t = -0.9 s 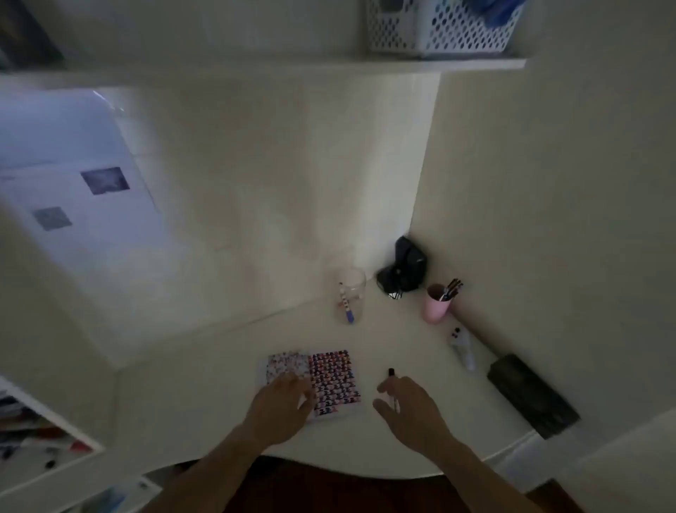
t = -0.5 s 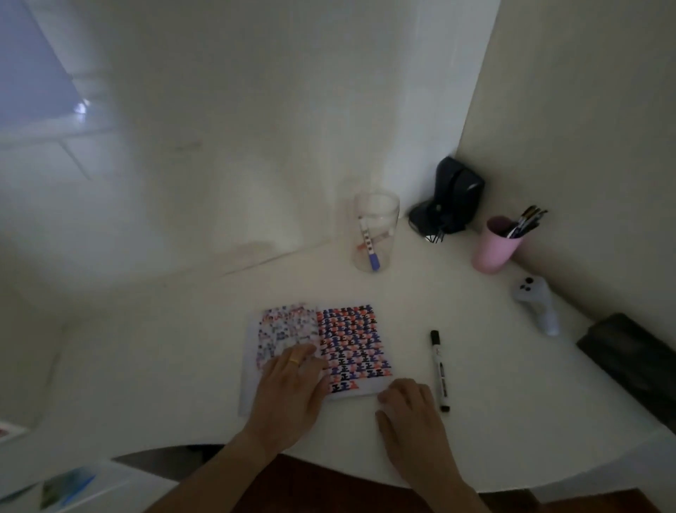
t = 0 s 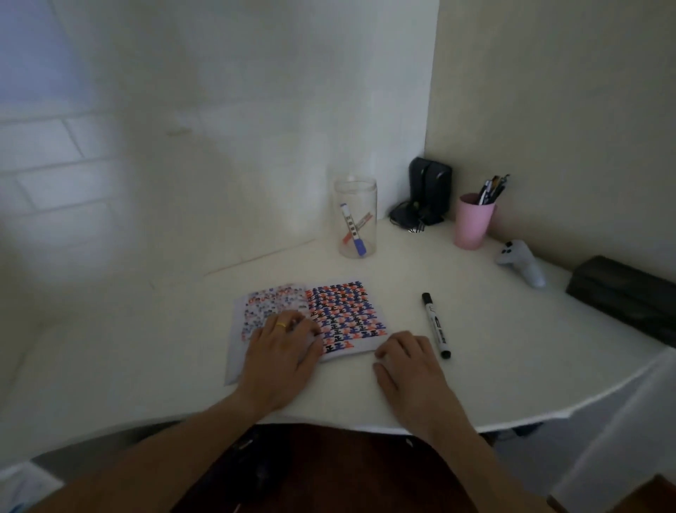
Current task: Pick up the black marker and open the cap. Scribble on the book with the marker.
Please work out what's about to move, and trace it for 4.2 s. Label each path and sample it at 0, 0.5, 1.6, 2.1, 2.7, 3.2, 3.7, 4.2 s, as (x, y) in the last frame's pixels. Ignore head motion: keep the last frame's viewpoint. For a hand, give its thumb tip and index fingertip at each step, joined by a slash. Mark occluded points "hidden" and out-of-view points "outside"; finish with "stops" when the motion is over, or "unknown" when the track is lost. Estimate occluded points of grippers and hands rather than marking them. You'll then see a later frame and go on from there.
black whiteboard marker: (436, 326) (436, 326) (366, 289) (376, 277) (412, 270) (399, 315) (398, 322) (403, 322)
black marker cap: (427, 299) (427, 299) (340, 284) (339, 287) (338, 291) (340, 318) stops
left hand: (319, 339)/(315, 331) (315, 347)/(308, 342) (333, 291)/(327, 270) (341, 290)/(339, 305) (331, 296)/(326, 300) (337, 323)/(343, 315) stops
right hand: (379, 363)/(379, 361) (381, 363)/(379, 360) (359, 292)/(368, 287) (356, 273)/(348, 288) (396, 262)/(384, 275) (358, 329)/(362, 324) (360, 334)/(360, 333) (366, 336)/(364, 336)

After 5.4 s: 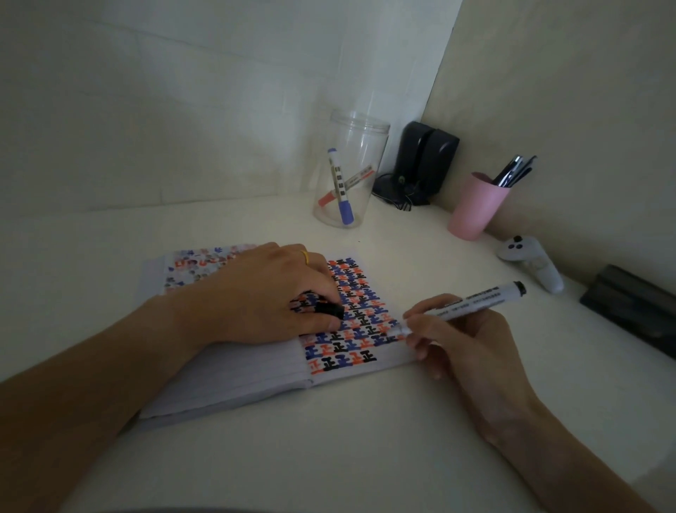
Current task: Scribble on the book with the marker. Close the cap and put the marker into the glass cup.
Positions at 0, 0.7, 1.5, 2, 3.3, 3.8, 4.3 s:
black whiteboard marker: (456, 310) (406, 242) (369, 239) (364, 237) (398, 97) (359, 138) (360, 175)
black marker cap: (330, 310) (314, 224) (314, 238) (316, 240) (363, 139) (343, 170) hidden
left hand: (348, 318)/(349, 305) (309, 218)/(305, 253) (316, 246)/(317, 232) (322, 245)/(322, 234) (313, 230)/(303, 218) (304, 239)/(296, 225) (311, 251)/(300, 241)
right hand: (407, 323)/(406, 327) (397, 233)/(377, 229) (378, 229)/(364, 228) (369, 238)/(381, 217) (404, 84)/(443, 38) (372, 106)/(375, 103) (370, 177)/(370, 175)

